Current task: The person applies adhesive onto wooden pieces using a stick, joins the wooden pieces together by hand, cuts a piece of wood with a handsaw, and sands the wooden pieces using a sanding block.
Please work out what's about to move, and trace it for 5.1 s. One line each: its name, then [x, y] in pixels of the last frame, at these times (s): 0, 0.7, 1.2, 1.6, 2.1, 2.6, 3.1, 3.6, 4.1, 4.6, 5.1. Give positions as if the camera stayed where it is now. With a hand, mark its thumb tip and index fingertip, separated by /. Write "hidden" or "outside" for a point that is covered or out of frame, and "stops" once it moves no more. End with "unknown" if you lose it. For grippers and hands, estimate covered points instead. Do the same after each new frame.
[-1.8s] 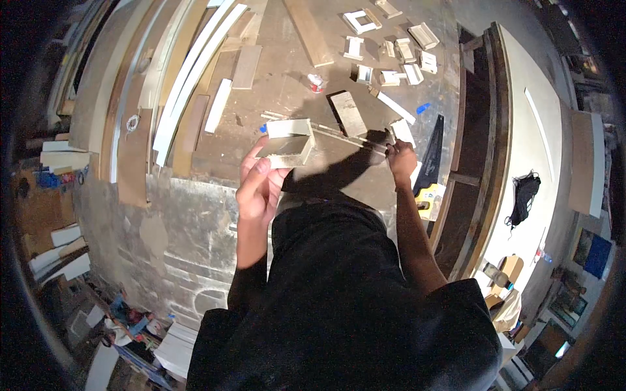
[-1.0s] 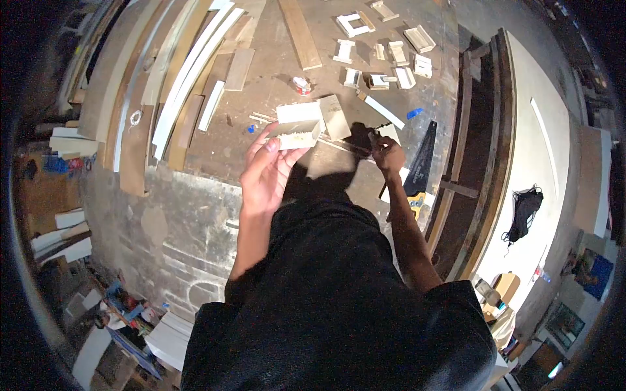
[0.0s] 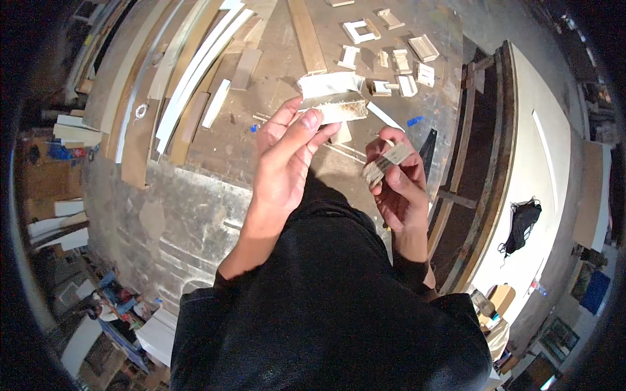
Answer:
small open wooden box assembly: [333, 97] [338, 105] [341, 110] [331, 129] [322, 141] [324, 139] [314, 132] [311, 131] [306, 124] [287, 135] [235, 141]
small narrow plywood block: [385, 164] [367, 164] [371, 165] [348, 188] [330, 198] [331, 194] [325, 181] [334, 196] [338, 185] [352, 156] [376, 147]
left hand: [304, 112]/[320, 96] [306, 120]/[319, 96] [327, 137]/[315, 103] [294, 155]/[317, 102] [272, 171]/[327, 101] [273, 163]/[327, 99] [273, 159]/[314, 98] [291, 166]/[299, 96] [294, 158]/[289, 97] [280, 166]/[268, 111] [224, 169]/[221, 124]
right hand: [391, 169]/[381, 141] [382, 155]/[378, 162] [384, 156]/[380, 165] [354, 187]/[368, 186] [324, 216]/[349, 209] [321, 210]/[347, 205] [320, 200]/[335, 187] [342, 164]/[340, 172] [343, 173]/[344, 171] [349, 165]/[358, 149] [376, 141]/[383, 136]

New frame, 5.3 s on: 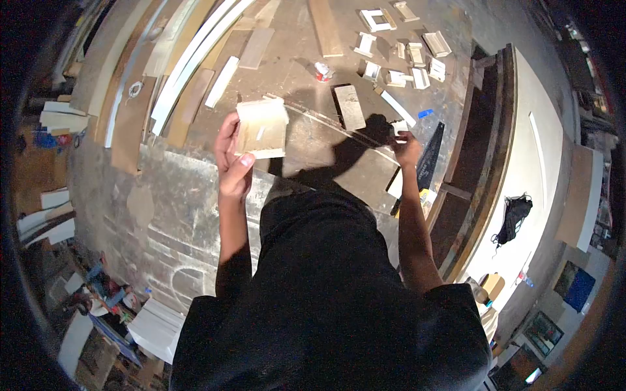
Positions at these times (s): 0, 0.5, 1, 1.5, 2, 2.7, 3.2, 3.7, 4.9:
small open wooden box assembly: [261, 128] [255, 118] [258, 91] [242, 104] [259, 109] [275, 105] [278, 101] [279, 93] [286, 111]
white rectangular plywood panel: [400, 127] [399, 131] [411, 139] [356, 160] [351, 148] stops
longer white plywood panel: [395, 184] [395, 184] [395, 184] [395, 184] [395, 184] [404, 171] [403, 169] [402, 168] [393, 168]
left hand: [251, 156]/[246, 110] [242, 140]/[244, 106] [240, 115]/[242, 81] [226, 119]/[229, 96] [236, 126]/[252, 93] [253, 124]/[271, 91] [255, 112]/[272, 86] [255, 100]/[260, 78] [269, 129]/[273, 95]
right hand: [391, 138]/[401, 134] [398, 142]/[410, 136] [421, 154]/[412, 141] [357, 171]/[355, 169] [357, 160]/[366, 161] [394, 181]/[398, 179] [392, 179]/[404, 180] [404, 181]/[414, 181] [390, 179]/[404, 184]

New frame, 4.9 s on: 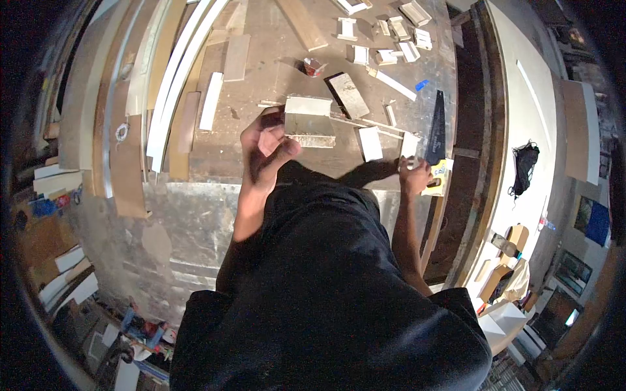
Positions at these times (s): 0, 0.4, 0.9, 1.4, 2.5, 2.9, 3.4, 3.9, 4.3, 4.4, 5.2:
small open wooden box assembly: [309, 121] [273, 125] [271, 135] [287, 165] [284, 162] [241, 169] [270, 194] [313, 196] [333, 203] [335, 200] [332, 182]
white rectangular plywood panel: [370, 143] [370, 141] [337, 156] [335, 188] [357, 177] [353, 143] [359, 142] stops
longer white plywood panel: [409, 148] [406, 154] [406, 154] [406, 154] [406, 154] [406, 154] [405, 153] [364, 231] [368, 234] [374, 231] [369, 213]
left hand: [298, 145]/[287, 106] [262, 146]/[253, 121] [268, 160]/[248, 129] [302, 207]/[280, 147] [264, 181]/[260, 155] [205, 189]/[223, 156] [275, 224]/[245, 172] [318, 231]/[295, 172] [341, 243]/[316, 173] [344, 242]/[316, 169] [342, 237]/[312, 150]
right hand: [406, 159]/[421, 160] [365, 156]/[382, 145] [365, 155]/[364, 148] [360, 185]/[363, 170] [366, 182]/[365, 181] [359, 149]/[367, 148] [397, 162]/[414, 160] [376, 210]/[389, 194] [386, 217]/[401, 199] [388, 216]/[402, 199] [390, 204]/[404, 187]

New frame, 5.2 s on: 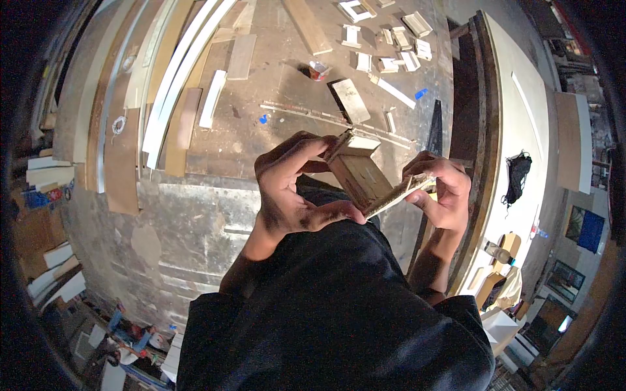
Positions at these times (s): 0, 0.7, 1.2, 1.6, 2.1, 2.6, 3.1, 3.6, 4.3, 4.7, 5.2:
small open wooden box assembly: [357, 168] [337, 155] [352, 155] [409, 161] [416, 164] [453, 165] [469, 162] [475, 158] [489, 163] [489, 157] [491, 158]
longer white plywood panel: [398, 195] [380, 160] [433, 154] [515, 181] [484, 158] [501, 170] [501, 170] [501, 170] hidden hidden hidden
short white plywood panel: hidden hidden hidden hidden hidden hidden [452, 176] [490, 172] [496, 181] [498, 173] [500, 173]
left hand: [365, 224]/[336, 137] [350, 192]/[323, 134] [352, 188]/[334, 143] [415, 192]/[395, 146] [421, 184]/[398, 148] [459, 184]/[437, 148] [474, 180]/[455, 144] [475, 177]/[467, 144] [489, 185]/[483, 148] [494, 185]/[484, 148] [495, 181]/[487, 148]
right hand: [404, 196]/[418, 180] [382, 196]/[393, 170] [394, 194]/[398, 175] [441, 200]/[445, 178] [446, 165]/[443, 161] [453, 158]/[460, 154] [455, 173]/[454, 172] [495, 172]/[496, 165] [500, 184]/[502, 172] [503, 177]/[504, 167] [505, 176]/[506, 167]

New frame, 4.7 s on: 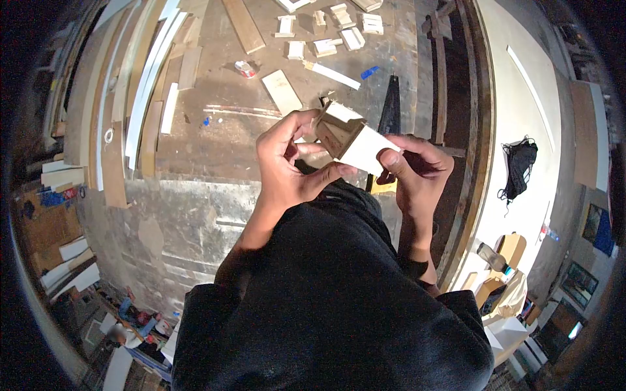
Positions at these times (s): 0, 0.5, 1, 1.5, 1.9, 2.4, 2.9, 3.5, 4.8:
small open wooden box assembly: [335, 127] [337, 127] [343, 140] [345, 153] [348, 143] [346, 143] [346, 141] [348, 139] [326, 128]
short white plywood panel: [369, 151] [369, 150] [367, 176] [358, 193] [371, 182] [375, 179] [367, 181] [371, 178] [290, 157]
left hand: [352, 169]/[326, 115] [353, 163]/[331, 114] [353, 193]/[320, 111] [336, 223]/[315, 114] [349, 203]/[321, 116] [345, 202]/[320, 118] [348, 201]/[321, 114] [353, 205]/[322, 114] [242, 155]/[302, 112]
right hand: [380, 156]/[386, 140] [381, 153]/[387, 139] [374, 179]/[393, 156] [363, 205]/[390, 173] [381, 186]/[398, 163] [384, 184]/[400, 163] [375, 182]/[395, 165] [380, 180]/[400, 161] [346, 202]/[368, 167]

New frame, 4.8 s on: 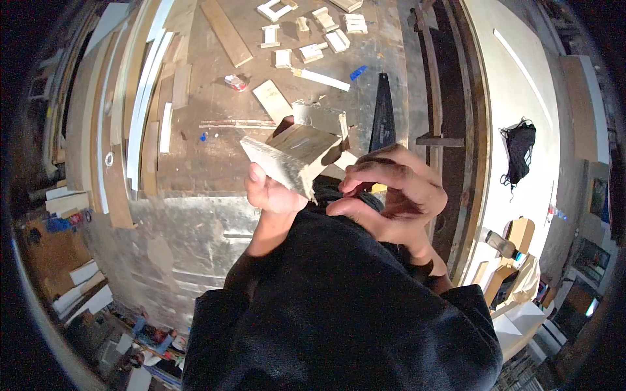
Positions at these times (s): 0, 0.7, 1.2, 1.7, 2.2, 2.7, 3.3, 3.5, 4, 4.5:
small open wooden box assembly: [313, 134] [277, 141] [218, 151] [230, 153] stops
short white plywood panel: [279, 166] [276, 174] [205, 177] [207, 167] [217, 164] [225, 179] [391, 190] [408, 180] [389, 155] [369, 135]
handsaw with yellow handle: [382, 122] [382, 122] [382, 122] [382, 122] [382, 122] [382, 122] [382, 122] [382, 122] [383, 129] [398, 131]
left hand: [232, 169]/[286, 121] [215, 183]/[254, 131] [190, 175]/[199, 147] [227, 157]/[219, 146] [229, 160]/[220, 147] [200, 158]/[202, 149] [400, 182]/[401, 182] [415, 172]/[416, 170] [390, 147]/[390, 145] [367, 128]/[366, 128]
right hand: [334, 205]/[350, 169] [299, 184]/[304, 168] [217, 179]/[219, 171] [218, 177]/[217, 168] [224, 178]/[228, 170] [242, 185]/[239, 176] [414, 197]/[412, 185] [435, 179]/[439, 163] [391, 172]/[403, 174] [415, 176]/[413, 176]

